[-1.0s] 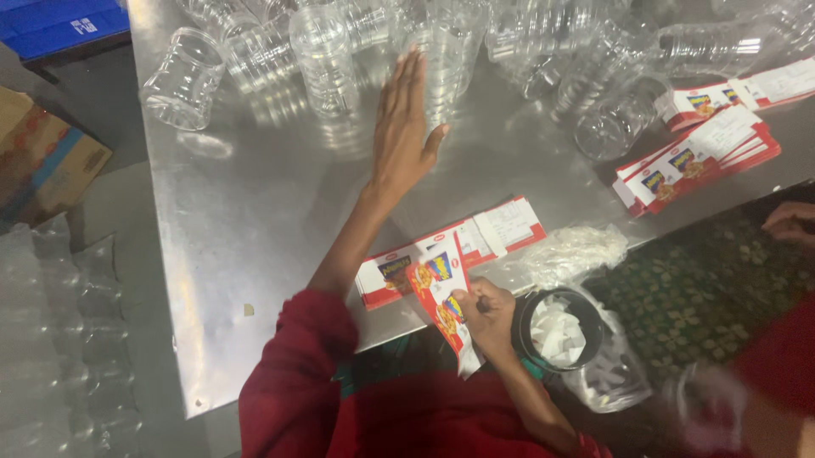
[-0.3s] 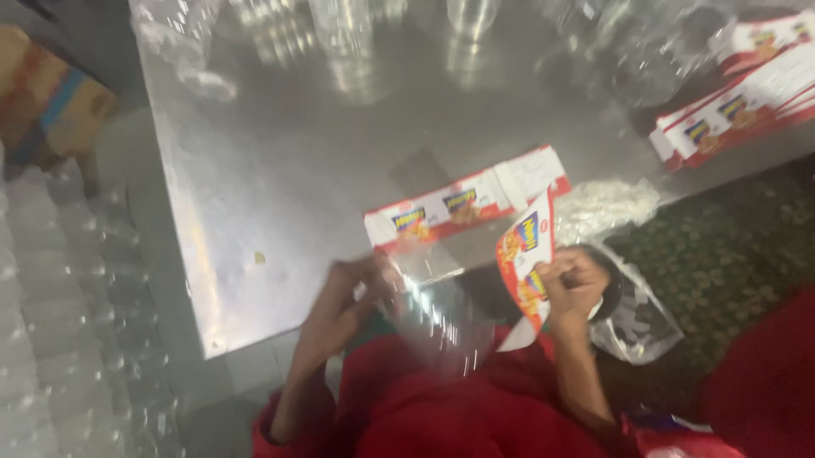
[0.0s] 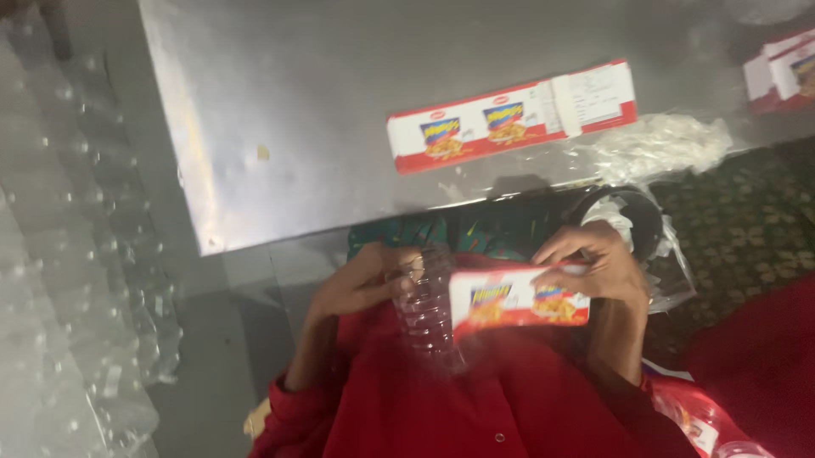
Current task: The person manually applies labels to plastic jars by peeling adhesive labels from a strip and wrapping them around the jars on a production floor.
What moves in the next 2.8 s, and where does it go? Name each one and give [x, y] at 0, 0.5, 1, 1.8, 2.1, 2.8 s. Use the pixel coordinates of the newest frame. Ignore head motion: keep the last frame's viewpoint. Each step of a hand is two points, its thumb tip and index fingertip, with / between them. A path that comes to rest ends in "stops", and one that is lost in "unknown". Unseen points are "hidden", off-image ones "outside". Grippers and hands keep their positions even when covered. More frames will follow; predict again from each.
clear plastic jar: [429, 312] [421, 320] [424, 323] [425, 325] [427, 324] [468, 246]
red and white Nibbles label: [520, 298] [466, 322] [464, 320] [470, 330] [471, 318] [455, 243]
left hand: [417, 287]/[418, 283] [400, 343]/[430, 266] [398, 343]/[427, 290] [402, 364]/[429, 288] [400, 342]/[430, 286] [396, 266]/[404, 210]
right hand: [539, 280]/[544, 259] [479, 305]/[480, 285] [476, 300]/[482, 289] [495, 315]/[497, 306] [486, 300]/[486, 291] [481, 283]/[498, 248]

